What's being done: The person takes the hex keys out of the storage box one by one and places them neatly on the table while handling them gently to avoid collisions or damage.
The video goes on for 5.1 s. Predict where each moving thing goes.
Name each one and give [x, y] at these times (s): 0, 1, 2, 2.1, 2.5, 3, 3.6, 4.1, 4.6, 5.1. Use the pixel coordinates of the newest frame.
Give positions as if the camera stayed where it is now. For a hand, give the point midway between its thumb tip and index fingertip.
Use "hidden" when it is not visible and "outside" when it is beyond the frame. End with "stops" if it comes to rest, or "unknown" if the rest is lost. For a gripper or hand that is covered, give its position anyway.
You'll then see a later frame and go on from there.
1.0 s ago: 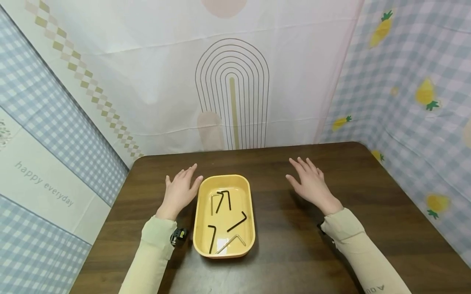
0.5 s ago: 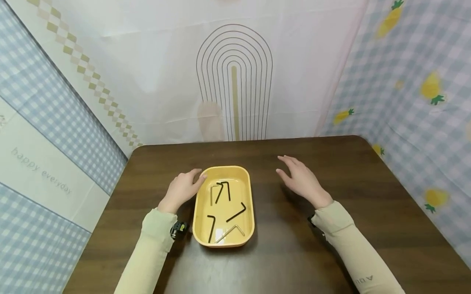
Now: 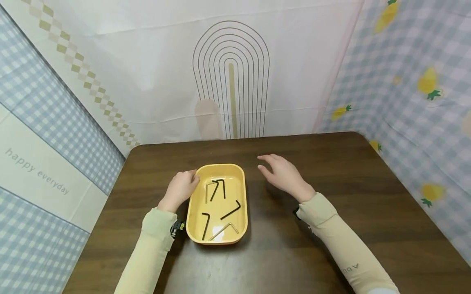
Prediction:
black hex key: [224, 186] [224, 186] [223, 191] [223, 191] [223, 194] [226, 197] [227, 197] [228, 197] [222, 184] [216, 172]
right hand: [259, 162] [224, 172] [221, 184] [222, 184] [224, 184] [225, 188] [224, 187] [224, 186] [216, 177] [212, 163]

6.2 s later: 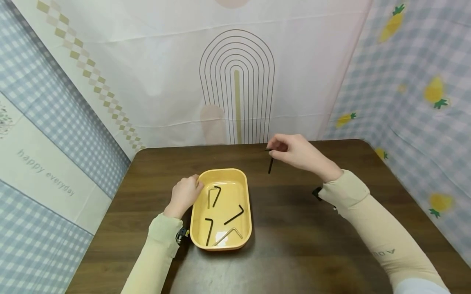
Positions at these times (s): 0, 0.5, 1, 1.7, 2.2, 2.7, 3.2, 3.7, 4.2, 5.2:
black hex key: [272, 160] [276, 168] [276, 180] [274, 190] stops
right hand: [271, 152] [275, 161] [274, 173] [271, 182] [270, 183] [270, 184] [271, 184] [270, 184] stops

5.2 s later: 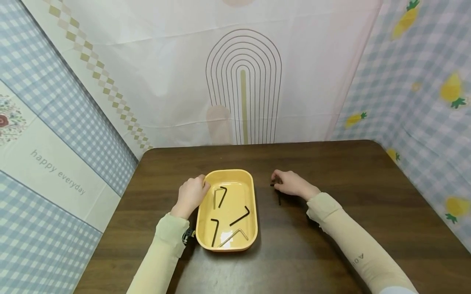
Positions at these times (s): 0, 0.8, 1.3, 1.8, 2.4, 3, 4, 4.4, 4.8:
right hand: [275, 182] [246, 176] [227, 198] [221, 210] [221, 213] [216, 219] [217, 223] [215, 223] [217, 228]

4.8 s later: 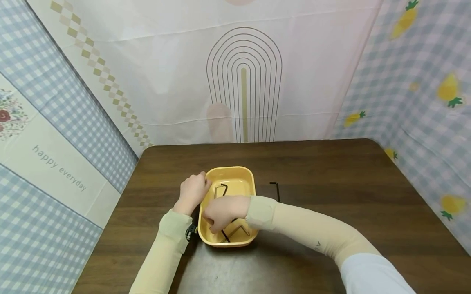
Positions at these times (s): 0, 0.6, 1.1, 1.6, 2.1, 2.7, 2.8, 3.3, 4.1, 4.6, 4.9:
black hex key: [222, 231] [226, 230] [227, 209] [231, 197] [260, 175] [301, 167] [303, 168] [296, 180] [292, 186] [292, 189] [291, 190]
right hand: [217, 225] [220, 226] [220, 204] [228, 190] [257, 168] [297, 158] [299, 160] [293, 173] [290, 179] [288, 181] [287, 183]

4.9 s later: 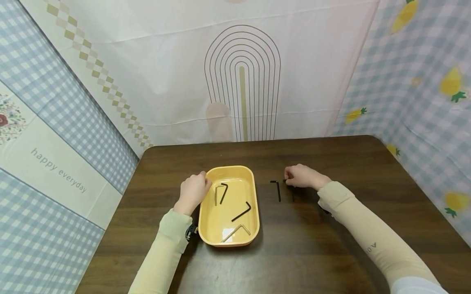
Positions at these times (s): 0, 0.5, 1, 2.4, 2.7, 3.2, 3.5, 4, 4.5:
right hand: [288, 181] [288, 182] [288, 182] [288, 182] [288, 182] [288, 181] [289, 177] [271, 166] [249, 180]

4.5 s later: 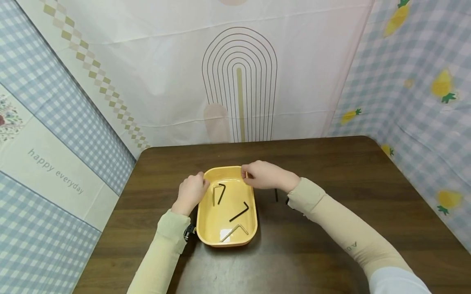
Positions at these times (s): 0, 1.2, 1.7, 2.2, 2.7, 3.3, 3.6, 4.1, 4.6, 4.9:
silver hex key: [234, 229] [232, 231] [234, 229] [234, 231] [235, 232] [228, 230] [227, 231] [228, 229] [229, 220] [229, 212]
right hand: [247, 180] [245, 227] [242, 225] [244, 227] [241, 228] [232, 229] [232, 232] [232, 231] [230, 222] [231, 214]

